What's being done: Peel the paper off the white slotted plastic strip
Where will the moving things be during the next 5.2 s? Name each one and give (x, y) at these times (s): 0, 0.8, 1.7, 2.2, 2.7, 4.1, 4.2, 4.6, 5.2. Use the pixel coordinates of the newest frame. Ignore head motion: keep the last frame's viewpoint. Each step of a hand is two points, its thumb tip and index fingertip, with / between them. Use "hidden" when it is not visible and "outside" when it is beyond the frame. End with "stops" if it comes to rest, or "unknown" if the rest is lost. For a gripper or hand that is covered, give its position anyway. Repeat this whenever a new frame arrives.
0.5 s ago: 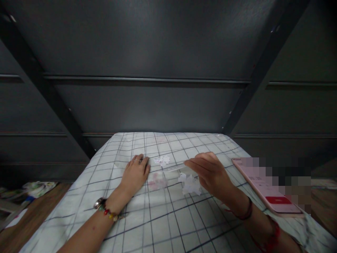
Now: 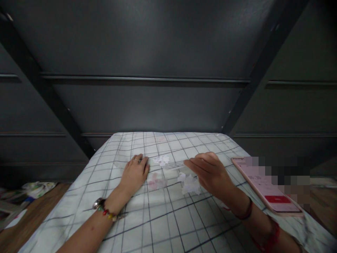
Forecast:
right hand: (199, 165)/(184, 166) (200, 165)/(185, 166) (200, 161)/(186, 160) (202, 161)/(187, 160) (207, 163)/(194, 163) (207, 165)/(192, 167) (204, 167)/(190, 169) (197, 165)/(184, 167) (200, 165)/(186, 167)

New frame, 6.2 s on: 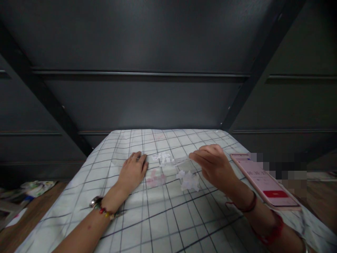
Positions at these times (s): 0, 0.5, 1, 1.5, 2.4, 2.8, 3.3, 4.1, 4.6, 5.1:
translucent white slotted plastic strip: (178, 162) (182, 159) (186, 155) (186, 158) (184, 166) (184, 166) (184, 165) (186, 165) (189, 159) (178, 165)
left hand: (146, 162)/(146, 157) (146, 162)/(146, 156) (146, 162)/(146, 156) (146, 162)/(146, 156) (159, 170)/(164, 164) (161, 173)/(165, 169) (161, 175)/(166, 170) (162, 176)/(166, 171) (163, 175)/(165, 164) (152, 162)/(152, 154)
right hand: (205, 158)/(189, 160) (208, 155)/(193, 157) (213, 151)/(197, 153) (214, 153)/(200, 155) (214, 158)/(199, 162) (212, 157)/(197, 162) (213, 157)/(198, 161) (216, 157)/(199, 161) (220, 156)/(202, 157) (204, 158)/(191, 164)

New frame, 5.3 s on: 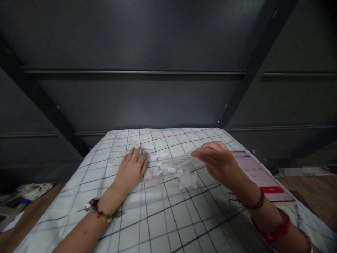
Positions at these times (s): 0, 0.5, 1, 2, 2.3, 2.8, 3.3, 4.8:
translucent white slotted plastic strip: (179, 160) (176, 164) (174, 159) (176, 158) (178, 159) (187, 159) (179, 155) (186, 154)
left hand: (146, 162)/(147, 155) (146, 163)/(146, 156) (146, 163)/(148, 157) (153, 164)/(154, 167) (148, 160)/(149, 161) (150, 164)/(155, 161) (147, 162)/(152, 158) (146, 163)/(151, 160)
right hand: (206, 155)/(190, 159) (198, 159)/(186, 164) (201, 156)/(186, 159) (203, 154)/(188, 155) (206, 154)/(190, 158) (212, 150)/(198, 155) (203, 151)/(191, 153) (212, 149)/(198, 151)

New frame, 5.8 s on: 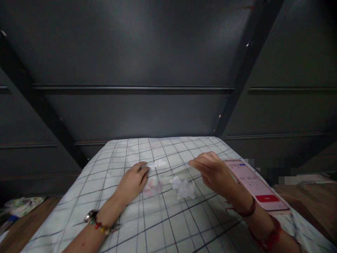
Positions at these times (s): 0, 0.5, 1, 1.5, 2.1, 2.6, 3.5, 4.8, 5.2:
translucent white slotted plastic strip: (177, 170) (175, 172) (176, 166) (174, 164) (185, 167) (185, 163) (169, 168) (177, 165) (172, 169)
small bunch of white paper scraps: (158, 164) (158, 164) (158, 164) (160, 166) (154, 166) (154, 166) (154, 166) (161, 171) (161, 171)
right hand: (206, 166)/(190, 168) (198, 167)/(184, 169) (199, 161)/(187, 164) (194, 161)/(183, 163) (204, 159)/(194, 163) (206, 156)/(196, 159) (183, 164)/(176, 167) (200, 162)/(187, 164) (195, 164)/(182, 167)

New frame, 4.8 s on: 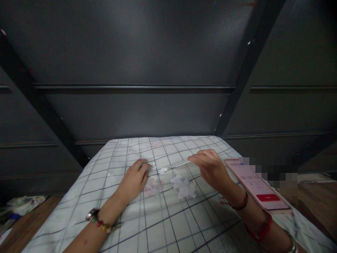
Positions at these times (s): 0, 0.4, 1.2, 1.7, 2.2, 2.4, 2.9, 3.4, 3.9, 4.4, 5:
small bunch of white paper scraps: (162, 170) (162, 170) (163, 171) (164, 170) (170, 174) (170, 174) (170, 174) (170, 174) (169, 175) (176, 179) hidden
left hand: (145, 172)/(151, 168) (146, 172)/(150, 170) (150, 176)/(160, 172) (148, 177)/(160, 173) (141, 173)/(152, 169) (138, 174)/(152, 167) (137, 174)/(150, 166) (137, 176)/(151, 168) (135, 173)/(147, 165) (142, 171)/(144, 164) (141, 172)/(141, 163)
right hand: (200, 161)/(188, 163) (195, 163)/(182, 166) (198, 163)/(185, 165) (199, 163)/(187, 167) (203, 159)/(190, 163) (199, 161)/(187, 164) (195, 159)/(183, 162) (196, 160)/(184, 162) (198, 158)/(184, 159) (203, 156)/(193, 159) (192, 159)/(181, 159)

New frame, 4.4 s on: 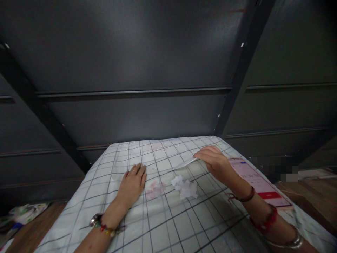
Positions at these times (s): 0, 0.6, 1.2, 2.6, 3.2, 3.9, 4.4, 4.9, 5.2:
translucent white slotted plastic strip: (184, 164) (174, 162) (204, 176) (185, 183) (183, 185) (184, 182) (182, 181) (192, 178) (188, 179)
left hand: (144, 174)/(146, 167) (143, 175)/(142, 167) (144, 175)/(146, 167) (155, 191)/(166, 192) (157, 190)/(167, 188) (153, 187)/(164, 186) (147, 180)/(156, 177) (146, 179)/(155, 176) (141, 172)/(144, 164)
right hand: (203, 157)/(193, 160) (192, 160)/(181, 160) (225, 167)/(211, 171) (214, 173)/(201, 180) (207, 174)/(198, 181) (213, 174)/(201, 181) (211, 172)/(198, 179) (214, 164)/(201, 172) (210, 164)/(199, 172)

